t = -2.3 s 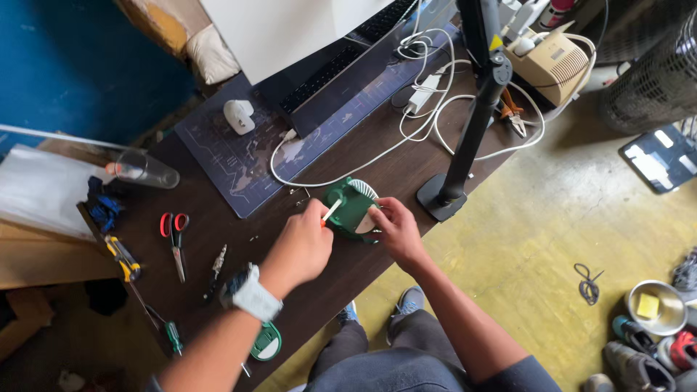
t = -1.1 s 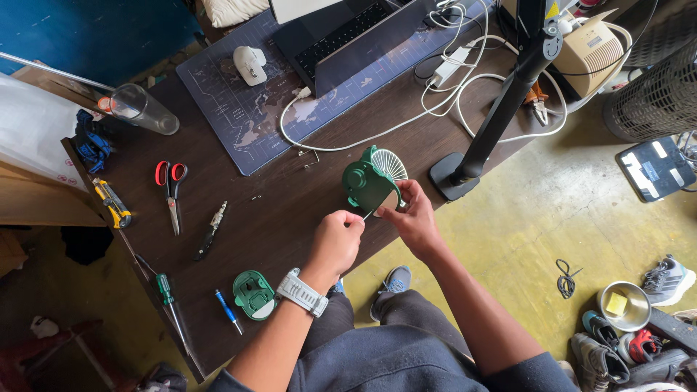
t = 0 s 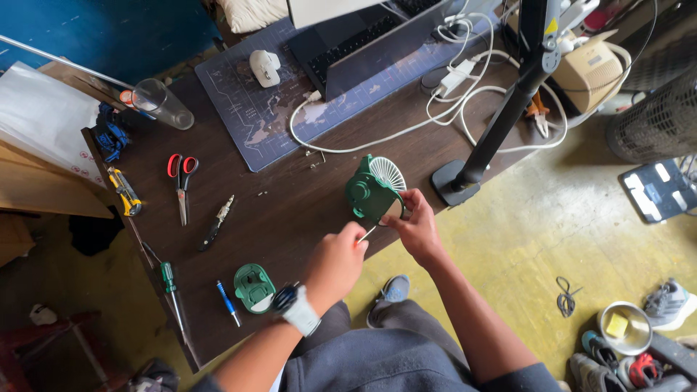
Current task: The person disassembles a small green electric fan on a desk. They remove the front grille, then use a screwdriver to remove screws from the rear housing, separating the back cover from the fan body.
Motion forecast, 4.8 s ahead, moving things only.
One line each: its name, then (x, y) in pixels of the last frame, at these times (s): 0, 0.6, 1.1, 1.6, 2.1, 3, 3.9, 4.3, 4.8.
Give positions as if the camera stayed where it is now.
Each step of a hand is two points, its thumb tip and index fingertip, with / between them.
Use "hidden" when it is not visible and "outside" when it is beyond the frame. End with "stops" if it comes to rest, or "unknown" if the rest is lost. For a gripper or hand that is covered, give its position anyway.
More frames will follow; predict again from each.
small green electric fan: (375, 189) (386, 193) (381, 193) (381, 184) (383, 186) (388, 182) (370, 179) (364, 176) (370, 165)
small orange screwdriver: (364, 236) (327, 269) (344, 204) (347, 194) (347, 195) hidden (297, 239) (285, 236) (292, 248)
left hand: (364, 244)/(361, 238) (329, 275)/(327, 273) (348, 200)/(343, 203) (349, 188)/(345, 196) (350, 189)/(346, 198) (357, 198)/(357, 204) (300, 249)/(297, 245) (287, 242)/(278, 236) (250, 288)/(232, 280)
right hand: (384, 219)/(394, 199) (404, 212)/(412, 194) (396, 215)/(392, 182) (386, 199)/(399, 182) (383, 201)/(392, 176) (383, 205)/(387, 179) (373, 211)/(369, 186) (368, 199)/(367, 179) (374, 197)/(377, 179)

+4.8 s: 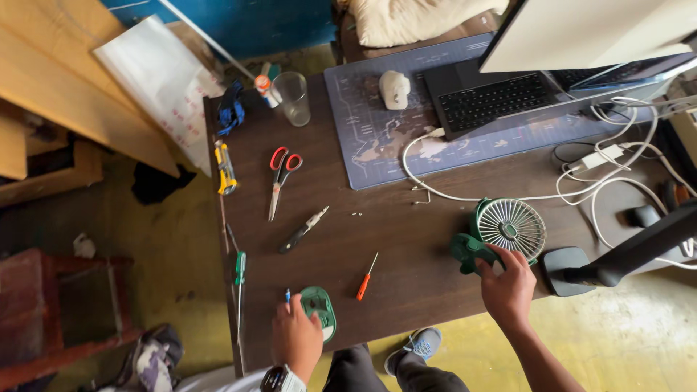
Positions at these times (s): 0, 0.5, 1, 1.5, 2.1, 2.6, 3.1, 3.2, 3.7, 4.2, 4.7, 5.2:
small green electric fan: (500, 234) (503, 214) (516, 225) (518, 227) (524, 225) stops
green oval clip plate: (318, 310) (316, 312) (391, 255) (430, 249) (436, 249) (432, 250) (441, 246) (441, 244) (445, 244) (449, 244) (434, 242) (443, 246)
metal torsion spring: (421, 196) (421, 196) (421, 196) (421, 196) (421, 196) (431, 198) (411, 195) (403, 194) (404, 207) (406, 219) (395, 221) (362, 224)
left hand: (314, 311)/(299, 296) (302, 308)/(293, 292) (372, 252)/(367, 233) (420, 242)/(412, 223) (402, 205)/(398, 194) (426, 210)/(427, 180) (411, 203)/(403, 180) (402, 205)/(391, 179) (399, 206)/(398, 185) (402, 224)/(397, 198) (394, 242)/(389, 198) (346, 216)/(365, 217)
right hand: (480, 262)/(488, 245) (480, 239)/(494, 228) (491, 257)/(514, 246) (512, 274)/(550, 267) (485, 303)/(533, 310) (406, 265)/(454, 251) (435, 269)/(450, 242) (436, 271)/(454, 239) (437, 273)/(462, 238) (438, 274)/(465, 234) (435, 269)/(452, 234) (446, 268)/(460, 251)

